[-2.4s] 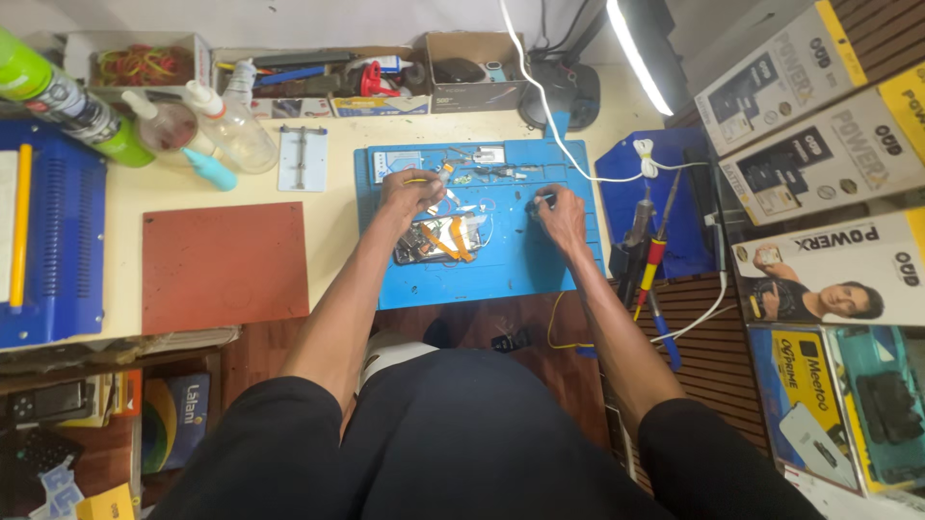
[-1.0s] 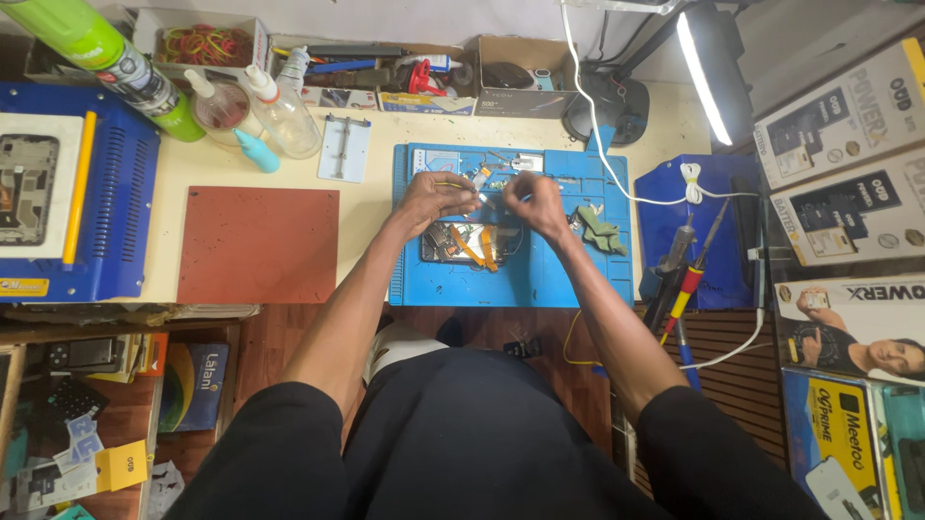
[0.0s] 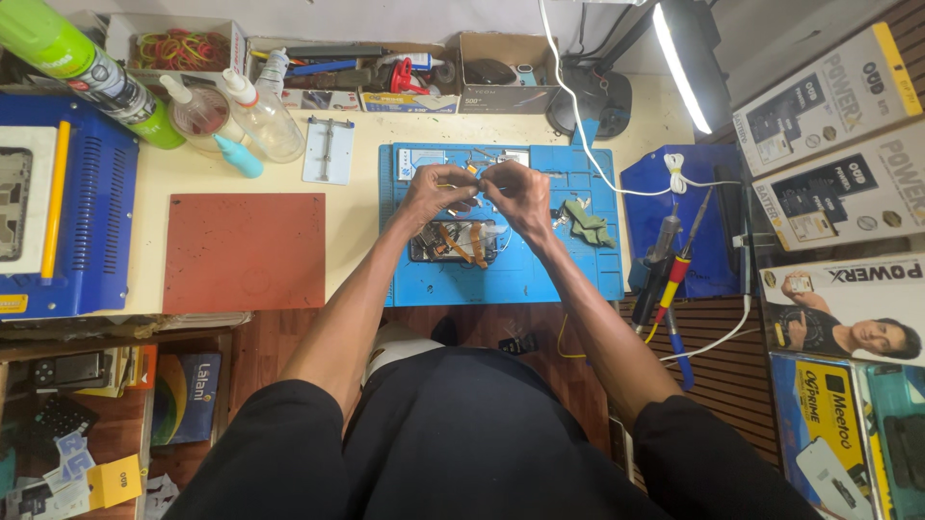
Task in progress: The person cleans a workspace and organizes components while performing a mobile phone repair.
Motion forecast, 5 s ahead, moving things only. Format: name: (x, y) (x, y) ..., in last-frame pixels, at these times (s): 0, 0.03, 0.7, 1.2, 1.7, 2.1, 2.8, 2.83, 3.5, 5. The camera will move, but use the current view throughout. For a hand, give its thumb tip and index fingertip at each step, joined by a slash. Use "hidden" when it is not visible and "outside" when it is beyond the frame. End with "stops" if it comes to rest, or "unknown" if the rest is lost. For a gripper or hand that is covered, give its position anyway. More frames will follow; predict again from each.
small dark phone component: (478, 183) (479, 184) (480, 183) (486, 180) (486, 179) (487, 178) (486, 182) (486, 182) (485, 182) (528, 190)
left hand: (474, 192)/(476, 182) (475, 193)/(475, 182) (477, 193)/(477, 182) (480, 191)/(479, 178) (477, 187)/(477, 176) (479, 186)/(477, 176) (481, 190)/(481, 182) (481, 190)/(481, 182) (483, 188)/(486, 182) (525, 184)/(525, 186)
right hand: (484, 182)/(485, 174) (484, 183)/(485, 175) (487, 179)/(486, 176) (491, 177)/(494, 170) (495, 174)/(497, 168) (490, 175)/(494, 170) (489, 181)/(491, 173) (491, 179)/(493, 172) (523, 201)/(518, 191) (535, 197)/(538, 180)

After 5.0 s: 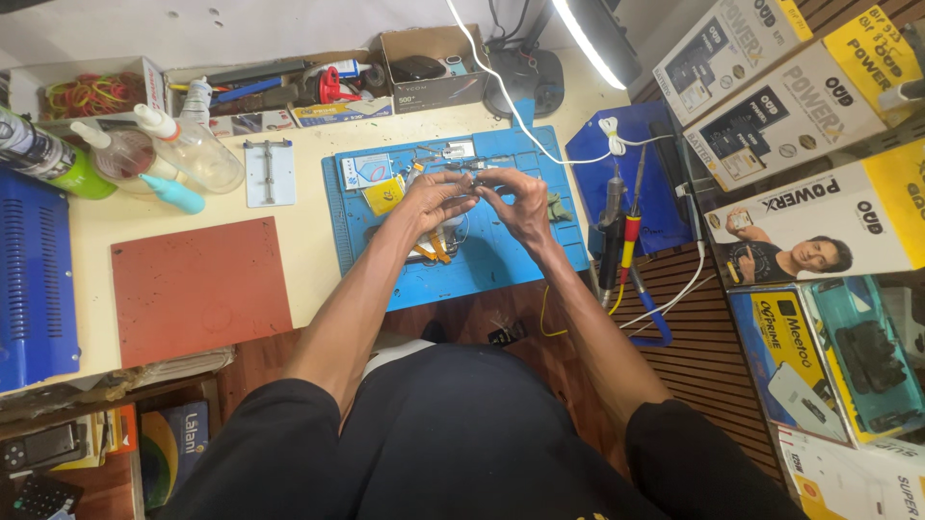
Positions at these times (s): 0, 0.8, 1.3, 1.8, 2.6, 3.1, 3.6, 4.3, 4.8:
small dark phone component: (473, 185) (478, 189) (435, 189) (160, 321) outside outside hidden hidden hidden
left hand: (469, 179)/(470, 181) (471, 191)/(473, 186) (434, 191)/(434, 188) (163, 311)/(160, 309) outside outside unknown
right hand: (479, 190)/(478, 173) (487, 187)/(479, 180) (448, 186)/(431, 180) (164, 315)/(141, 312) outside outside unknown

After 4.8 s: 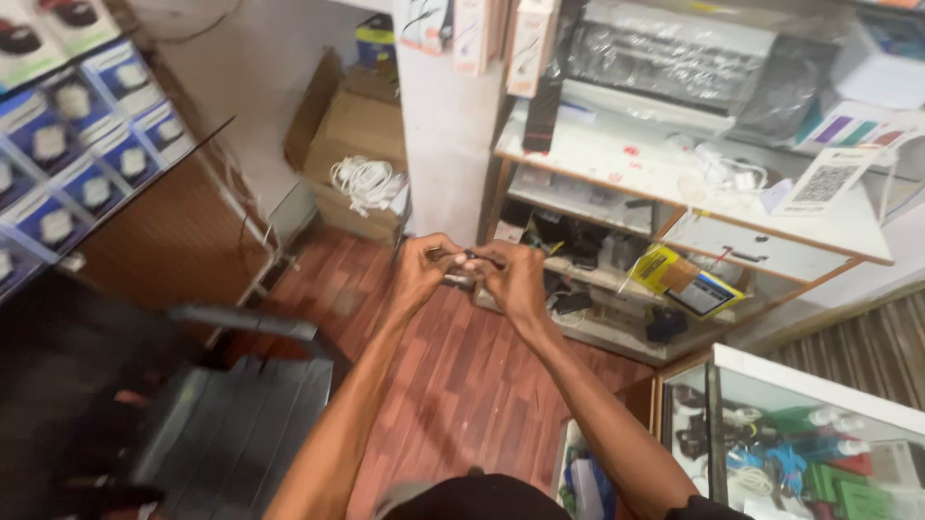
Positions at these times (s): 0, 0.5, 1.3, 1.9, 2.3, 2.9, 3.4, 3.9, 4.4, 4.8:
small dark phone component: (467, 257) (438, 167) (276, 113) (275, 259) (274, 339) (231, 336) (251, 295) (264, 272) (271, 274) (265, 280)
thin black charging cable: hidden hidden hidden (217, 187) (244, 236) (280, 245) (288, 218) (311, 216) (302, 226) (316, 228)
left hand: (462, 256)/(462, 257) (435, 169)/(437, 163) (271, 116)/(273, 114) (240, 246)/(234, 259) (257, 340)/(268, 340) (226, 341)/(227, 344) (256, 294)/(239, 292) (255, 284)/(258, 275) (261, 281)/(261, 276) (251, 296)/(258, 288)
right hand: (473, 260)/(473, 249) (443, 171)/(441, 156) (291, 101)/(284, 101) (241, 210)/(238, 221) (242, 290)/(236, 283) (268, 283)/(261, 286) (263, 258)/(246, 245) (276, 261)/(262, 256) (279, 273)/(267, 264) (281, 276)/(266, 262)

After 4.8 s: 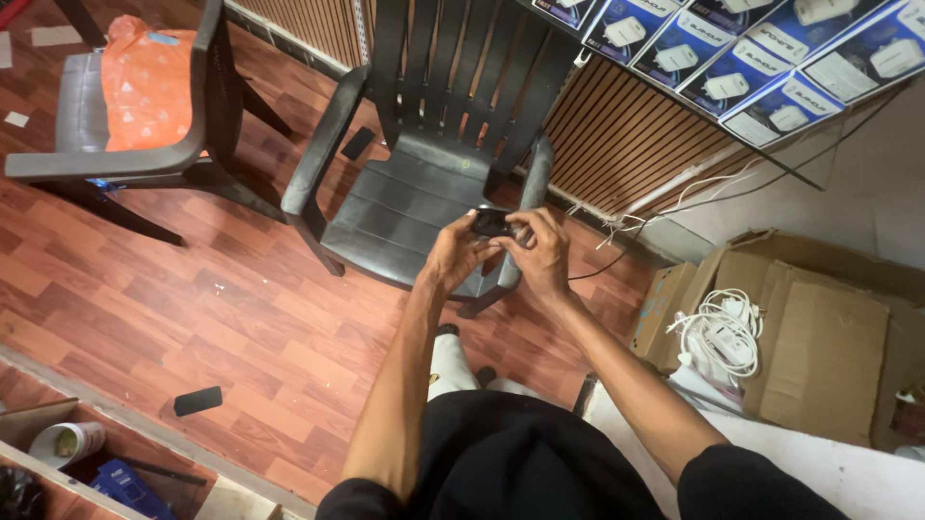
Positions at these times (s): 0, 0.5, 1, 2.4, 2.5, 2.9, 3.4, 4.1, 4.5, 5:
small dark phone component: (491, 222) (485, 230) (470, 244) outside outside outside outside hidden hidden hidden
left hand: (471, 211)/(491, 217) (463, 219)/(482, 224) (444, 231)/(465, 243) outside outside outside outside outside outside outside
right hand: (495, 240)/(509, 216) (488, 249)/(494, 217) (478, 261)/(479, 232) outside outside outside outside outside outside outside

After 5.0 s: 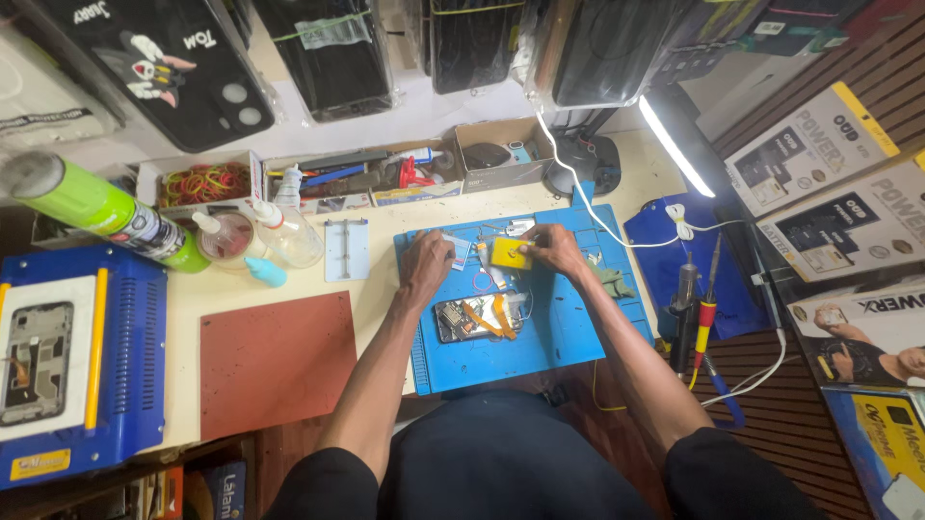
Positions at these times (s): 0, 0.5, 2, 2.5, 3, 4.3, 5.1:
small yellow packet: (510, 253) (524, 250) (543, 246) stops
left hand: (451, 262)/(451, 257) (452, 263)/(457, 259) (476, 260)/(487, 272) (482, 259)/(495, 272) (485, 261)/(503, 280) (448, 281)/(479, 295) (381, 274)/(395, 270)
right hand: (523, 251)/(526, 241) (488, 277)/(481, 272) (543, 267)/(548, 268) (552, 291)/(544, 284) (532, 276)/(531, 269) (492, 312)/(491, 310) (390, 285)/(380, 278)

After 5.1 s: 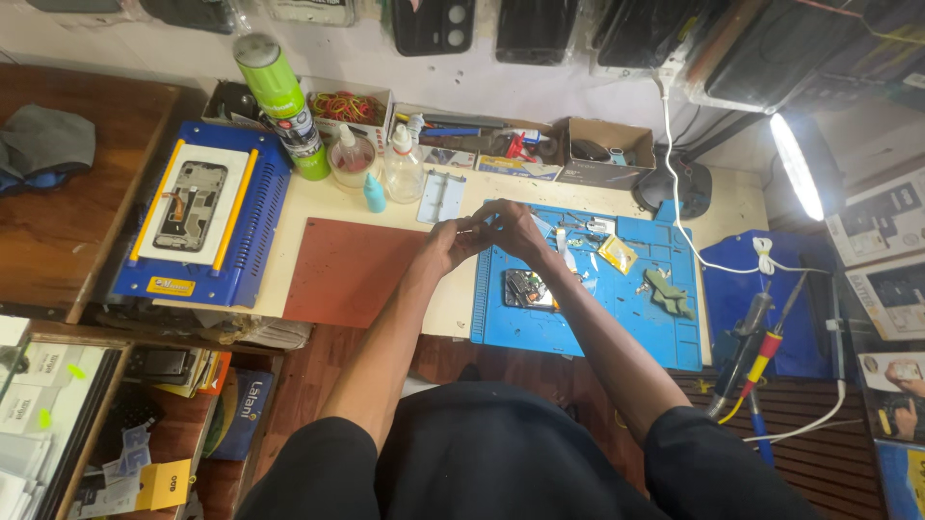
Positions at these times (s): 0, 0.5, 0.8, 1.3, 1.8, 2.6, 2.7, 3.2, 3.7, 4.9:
left hand: (468, 223)/(480, 224) (467, 189)/(472, 191) (481, 181)/(485, 183) (448, 145)/(451, 130) (333, 107)/(341, 103) (521, 216)/(523, 200) (530, 231)/(534, 206) (538, 205)/(541, 206) (547, 227)/(537, 217) (574, 211)/(575, 193)
right hand: (481, 228)/(475, 219) (480, 192)/(469, 200) (486, 184)/(464, 188) (469, 155)/(456, 154) (395, 72)/(381, 74) (577, 212)/(573, 200) (586, 240)/(584, 229) (629, 259)/(648, 238) (623, 258)/(643, 240) (695, 264)/(697, 262)

